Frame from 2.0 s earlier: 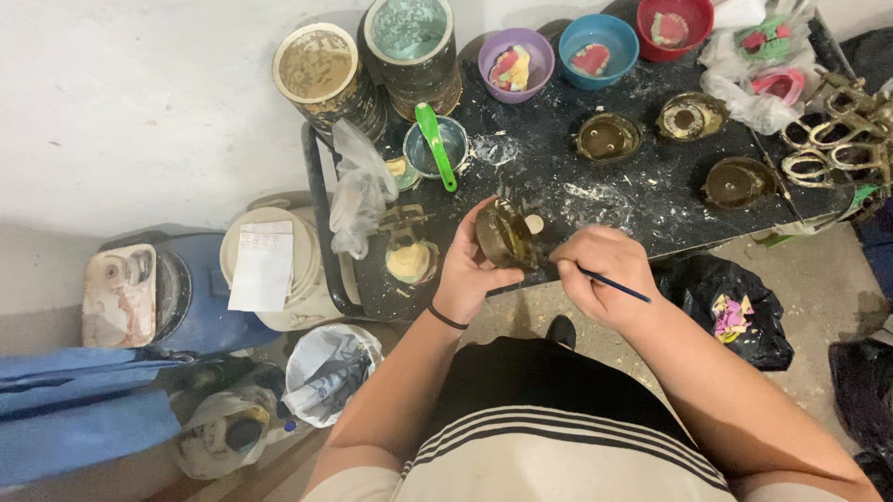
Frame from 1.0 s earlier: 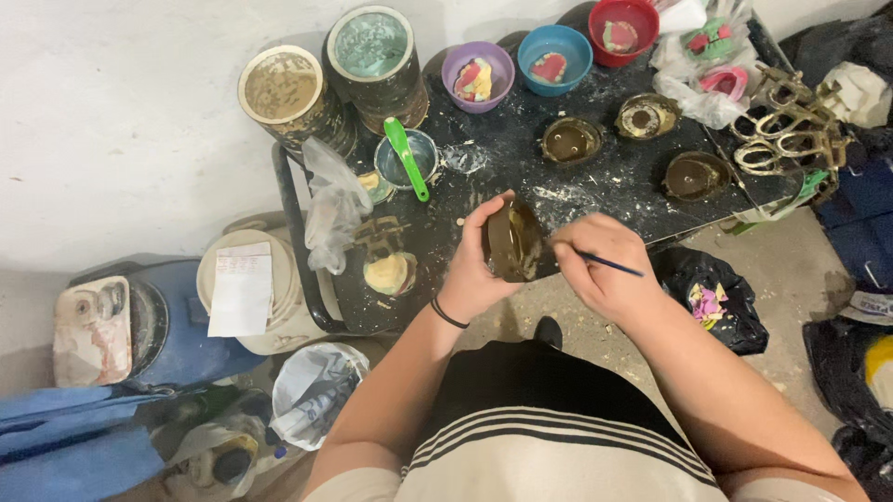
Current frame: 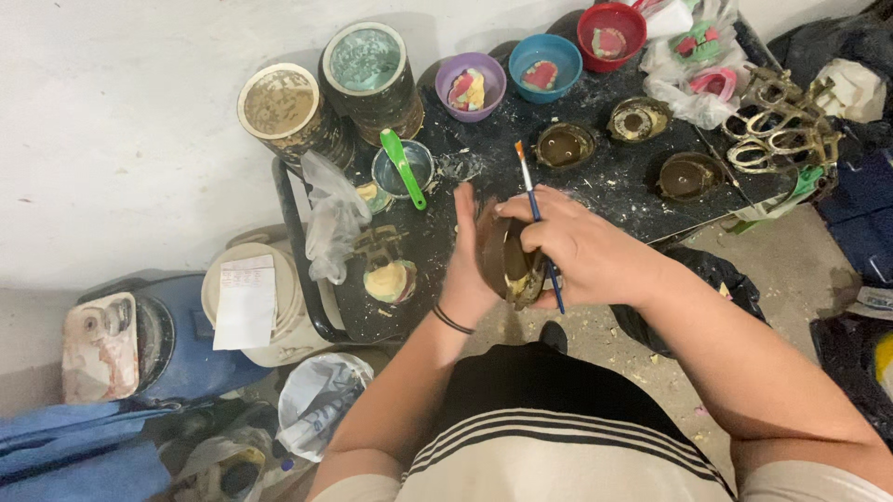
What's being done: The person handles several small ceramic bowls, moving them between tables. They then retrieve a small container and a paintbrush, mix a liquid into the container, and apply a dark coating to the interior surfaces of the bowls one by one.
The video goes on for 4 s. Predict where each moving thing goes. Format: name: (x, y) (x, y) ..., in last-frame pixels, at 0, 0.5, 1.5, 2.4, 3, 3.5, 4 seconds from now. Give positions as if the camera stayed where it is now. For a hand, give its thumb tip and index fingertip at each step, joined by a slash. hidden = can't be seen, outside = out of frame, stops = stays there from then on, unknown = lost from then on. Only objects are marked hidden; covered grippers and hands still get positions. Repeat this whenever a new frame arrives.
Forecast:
oval brass-colored bowl: (511, 254) (473, 260) (480, 262) (460, 246) (478, 247) stops
blue-handled paintbrush: (540, 227) (543, 253) (536, 233) (552, 231) (538, 270) (561, 269) (548, 256)
left hand: (531, 264)/(463, 194) (457, 261)/(488, 232) (452, 268)/(458, 216) (457, 276)/(444, 230) (479, 275)/(464, 226) (495, 281)/(463, 224) (505, 290)/(464, 217)
right hand: (528, 305)/(518, 246) (515, 295)/(512, 262) (505, 260)/(506, 232) (536, 228)/(527, 224) (512, 264)/(517, 273) (530, 256)/(519, 255) (527, 252)/(527, 255)

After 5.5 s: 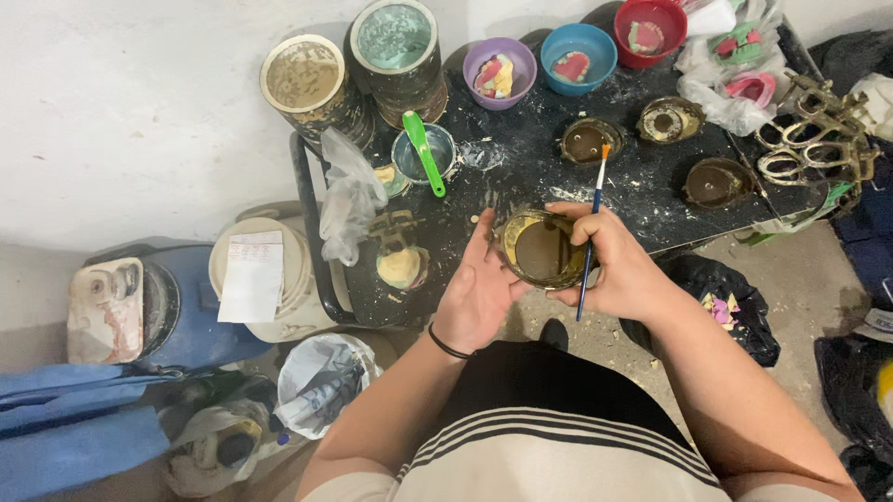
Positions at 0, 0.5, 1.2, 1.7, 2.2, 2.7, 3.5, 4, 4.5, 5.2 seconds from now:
oval brass-colored bowl: (541, 248) (518, 296) (477, 254) (486, 257) (497, 256) (499, 253) (500, 243) (559, 254) (609, 208) (616, 202)
blue-handled paintbrush: (592, 231) (564, 266) (556, 237) (571, 254) (575, 265) (575, 253) (614, 269) (602, 246) (630, 187) (716, 199)
left hand: (467, 269)/(491, 211) (492, 248)/(549, 255) (438, 237)/(465, 229) (460, 234)/(481, 219) (475, 229)/(489, 213) (487, 236)/(486, 210) (490, 260)/(478, 202) (553, 296)/(533, 227) (580, 297)/(570, 244) (599, 289)/(598, 257)
right hand: (547, 295)/(578, 242) (533, 341)/(545, 289) (537, 235)/(533, 232) (540, 248)/(526, 247) (534, 247)/(531, 255) (546, 239)/(542, 249) (576, 256)/(568, 259) (568, 304)/(587, 241) (623, 239)/(620, 192) (687, 230)/(705, 185)

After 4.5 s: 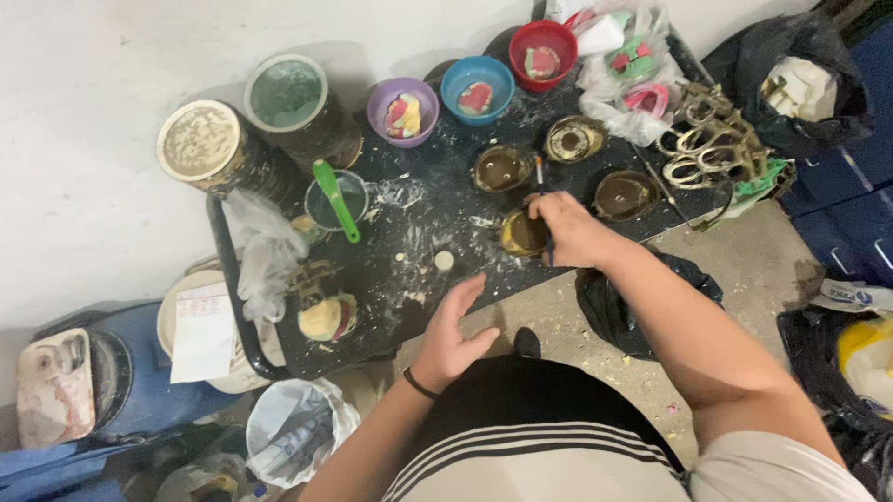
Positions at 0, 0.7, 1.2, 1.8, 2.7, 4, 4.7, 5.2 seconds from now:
oval dark brown bowl: (625, 195) (607, 207) (420, 275) (383, 289) (394, 308) (375, 309) (400, 321) (426, 306)
blue-handled paintbrush: (544, 209) (624, 213) (474, 248) (480, 273) (441, 316) (472, 272) (438, 329) (454, 333)
left hand: (497, 331)/(481, 278) (515, 320)/(514, 286) (403, 291)/(421, 244) (341, 270)/(411, 267) (375, 287)/(412, 278) (353, 282)/(386, 287) (380, 299)/(414, 291) (394, 291)/(419, 281)
right hand: (546, 260)/(534, 216) (604, 245)/(612, 201) (479, 255)/(460, 232) (461, 268)/(457, 267) (405, 312)/(404, 311) (455, 271)/(452, 265) (410, 320)/(401, 315) (422, 336)/(424, 351)

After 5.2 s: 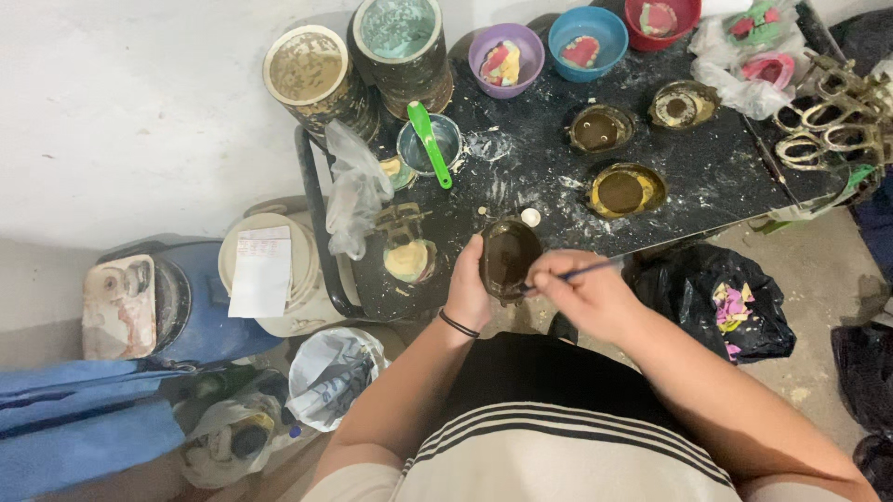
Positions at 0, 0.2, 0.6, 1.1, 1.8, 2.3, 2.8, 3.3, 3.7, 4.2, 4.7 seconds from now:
oval dark brown bowl: (511, 258) (512, 259) (514, 260) (520, 268) (523, 266) (473, 240) (481, 237) (497, 241) (499, 246) (502, 246) (519, 284)
blue-handled paintbrush: (569, 275) (575, 278) (578, 293) (578, 289) (592, 286) (573, 230) (587, 238) (573, 269) (570, 254) (555, 225) (536, 265)
left hand: (477, 240)/(500, 235) (483, 241)/(510, 234) (484, 237)/(509, 232) (495, 241)/(520, 241) (499, 229)/(526, 232) (457, 245)/(470, 215) (496, 270)/(455, 208) (519, 280)/(477, 208) (526, 277)/(488, 215) (527, 267)/(484, 220) (495, 261)/(523, 265)
right hand: (535, 274)/(531, 291) (552, 262)/(546, 273) (545, 282)/(544, 291) (545, 292)/(544, 305) (563, 276)/(556, 274) (555, 226)/(551, 219) (559, 227)/(548, 224) (542, 258)/(546, 267) (540, 244)/(538, 248) (525, 293)/(532, 229) (536, 309)/(520, 272)

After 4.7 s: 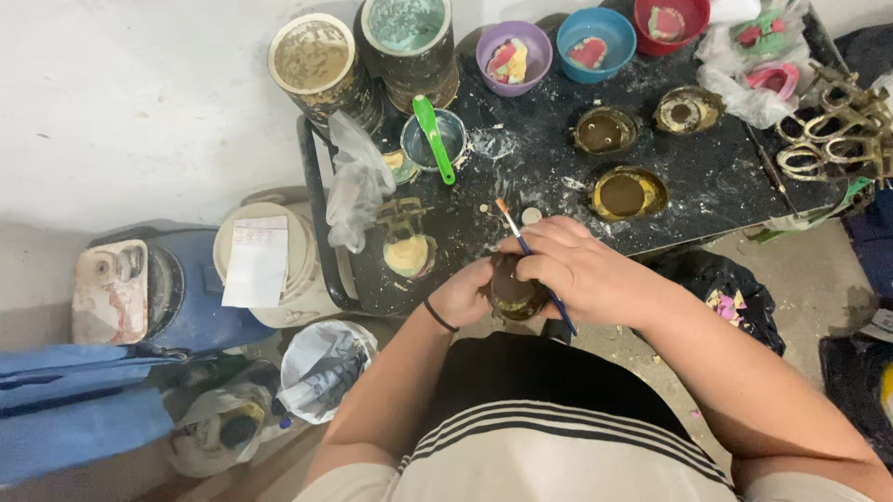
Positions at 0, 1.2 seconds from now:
oval dark brown bowl: (518, 284) (507, 244)
blue-handled paintbrush: (537, 266) (570, 240)
left hand: (494, 260)/(522, 266) (509, 263)/(494, 215)
right hand: (535, 310)/(522, 272) (537, 234)/(534, 236)

